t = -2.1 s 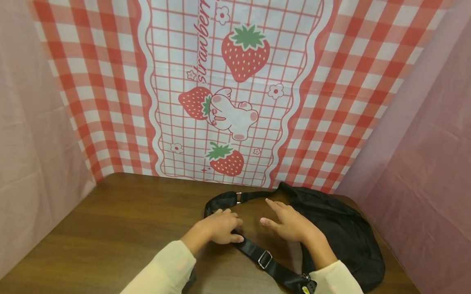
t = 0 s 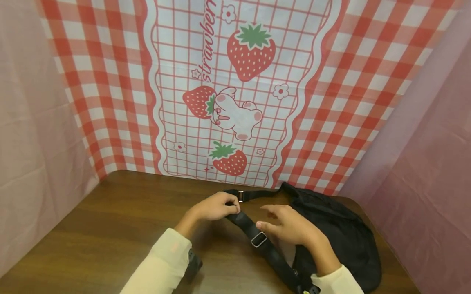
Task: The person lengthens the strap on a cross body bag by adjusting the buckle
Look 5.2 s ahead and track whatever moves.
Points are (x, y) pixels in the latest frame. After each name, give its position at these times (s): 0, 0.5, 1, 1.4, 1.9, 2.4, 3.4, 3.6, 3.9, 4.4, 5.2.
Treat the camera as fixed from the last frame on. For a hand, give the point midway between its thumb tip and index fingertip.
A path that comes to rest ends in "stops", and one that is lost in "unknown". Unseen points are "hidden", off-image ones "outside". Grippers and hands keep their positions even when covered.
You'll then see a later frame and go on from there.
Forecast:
black crossbody bag with adjustable strap: (335, 234) (326, 235) (323, 234) (323, 234) (324, 233) (328, 233) stops
left hand: (243, 210) (242, 197) (239, 193) (239, 191) (234, 195) (248, 194) (257, 189) stops
right hand: (261, 215) (253, 228) (254, 222) (253, 217) (257, 203) (261, 195) (263, 189) stops

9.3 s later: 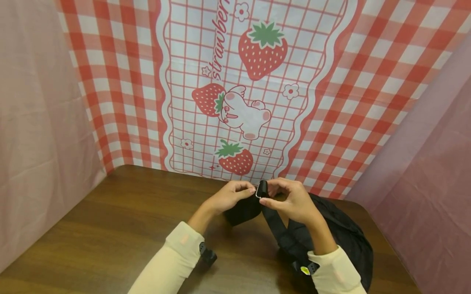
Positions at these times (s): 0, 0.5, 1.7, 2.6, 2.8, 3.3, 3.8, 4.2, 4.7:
left hand: (260, 193) (259, 193) (259, 191) (256, 189) (258, 188) (261, 183) (261, 188) (260, 186) (258, 182)

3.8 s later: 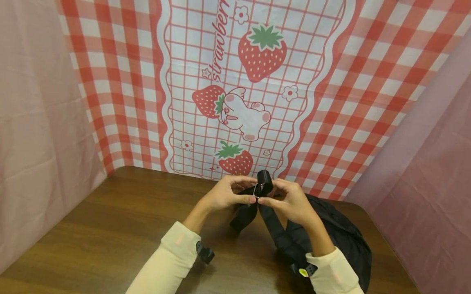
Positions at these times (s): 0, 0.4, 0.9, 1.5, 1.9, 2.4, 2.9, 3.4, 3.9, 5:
left hand: (261, 189) (260, 187) (258, 183) (257, 181) (252, 177) (253, 179) (244, 173) (244, 173) (251, 178) (261, 187)
right hand: (264, 196) (263, 197) (262, 195) (265, 199) (264, 203) (266, 210) (267, 221) (266, 222) (261, 200) (263, 191)

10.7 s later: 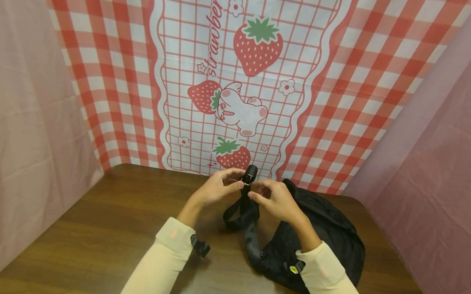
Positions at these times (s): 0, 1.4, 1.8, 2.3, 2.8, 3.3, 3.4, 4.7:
right hand: (253, 191) (258, 201) (261, 205) (264, 211) (269, 219) (270, 220) (269, 216) (257, 184)

